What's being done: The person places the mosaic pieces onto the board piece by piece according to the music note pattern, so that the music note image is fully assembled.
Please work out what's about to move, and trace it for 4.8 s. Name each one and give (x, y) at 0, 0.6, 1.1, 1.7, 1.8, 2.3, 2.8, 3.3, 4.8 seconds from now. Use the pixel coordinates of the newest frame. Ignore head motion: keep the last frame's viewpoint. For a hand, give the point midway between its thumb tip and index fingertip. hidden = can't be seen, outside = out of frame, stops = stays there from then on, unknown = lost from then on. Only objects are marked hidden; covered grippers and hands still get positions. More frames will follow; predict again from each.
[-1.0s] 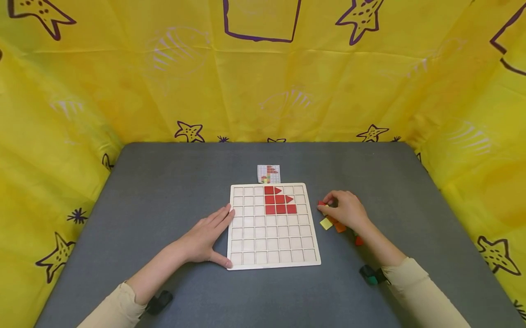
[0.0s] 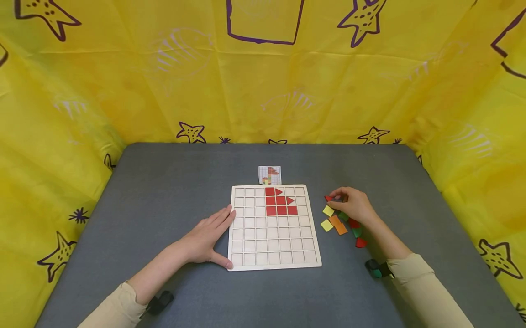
red triangle tile: (329, 198) (319, 194) (301, 206) stops
right hand: (328, 202) (317, 198) (300, 211) (300, 213) (300, 213) (301, 212) (311, 206) (335, 209) (331, 220)

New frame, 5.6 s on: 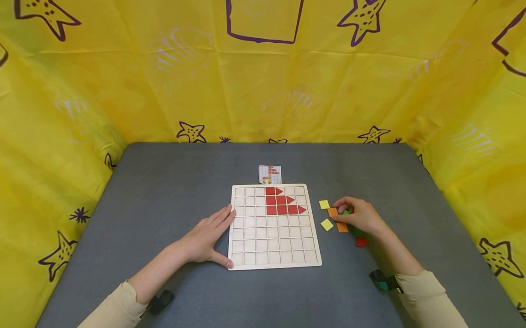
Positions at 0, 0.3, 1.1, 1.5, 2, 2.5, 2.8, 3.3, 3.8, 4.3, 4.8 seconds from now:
orange square tile: (333, 212) (332, 212) (286, 217) (272, 221) stops
green square tile: (346, 213) (346, 213) (346, 213) (346, 213) (346, 213) (346, 213) (346, 213) (347, 215) (339, 211) (306, 213) (277, 229)
right hand: (332, 215) (333, 215) (286, 221) (271, 224) (271, 223) (315, 206) (342, 212) (348, 218) (340, 215) (306, 217) (277, 232)

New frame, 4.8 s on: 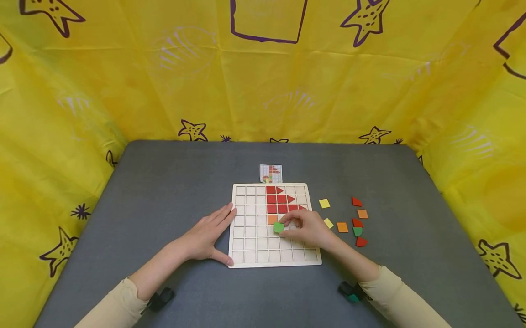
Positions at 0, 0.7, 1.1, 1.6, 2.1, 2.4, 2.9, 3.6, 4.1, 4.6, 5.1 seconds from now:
orange square tile: (343, 227) (343, 227) (343, 227) (343, 227) (342, 227) (342, 227) (333, 219) (296, 224) (277, 242) stops
right hand: (278, 231) (273, 233) (291, 221) (331, 219) (341, 228) (342, 230) (333, 223) (295, 228) (275, 247) (273, 247) (276, 243)

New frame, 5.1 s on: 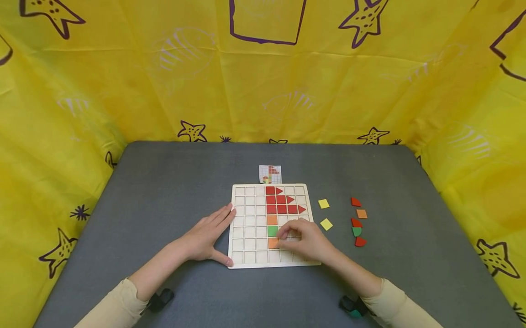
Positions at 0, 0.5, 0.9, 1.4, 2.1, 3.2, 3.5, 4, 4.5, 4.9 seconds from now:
red quarter-circle tile: (355, 201) (355, 201) (355, 202) (350, 201) (343, 200) (320, 203) (303, 211) (279, 246) (276, 256) (273, 256)
right hand: (275, 244) (315, 223) (356, 203) (351, 203) (346, 204) (320, 205) (303, 215) (276, 249) (272, 260) (272, 258)

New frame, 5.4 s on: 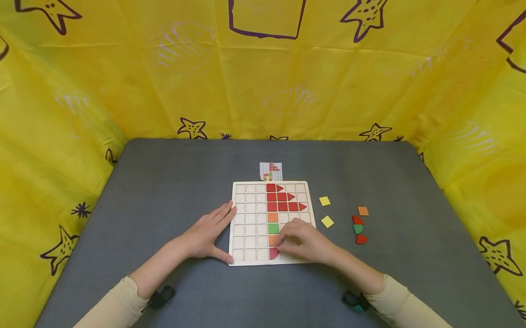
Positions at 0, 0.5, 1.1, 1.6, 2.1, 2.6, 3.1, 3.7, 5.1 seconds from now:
yellow square tile: (324, 200) (324, 200) (324, 200) (323, 201) (311, 200) (282, 213) (264, 233) (262, 241) (263, 241)
right hand: (274, 252) (301, 221) (327, 200) (325, 203) (310, 203) (283, 217) (264, 238) (262, 244) (299, 219)

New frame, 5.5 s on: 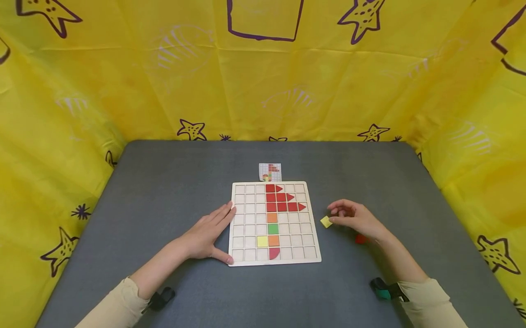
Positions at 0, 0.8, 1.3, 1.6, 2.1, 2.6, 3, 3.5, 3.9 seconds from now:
yellow square tile: (326, 221) (324, 218) (305, 217) (296, 220) (271, 246) (262, 253) stops
right hand: (327, 216) (326, 223) (306, 221) (296, 225) (271, 251) (264, 257) (265, 256) (313, 221) (353, 211)

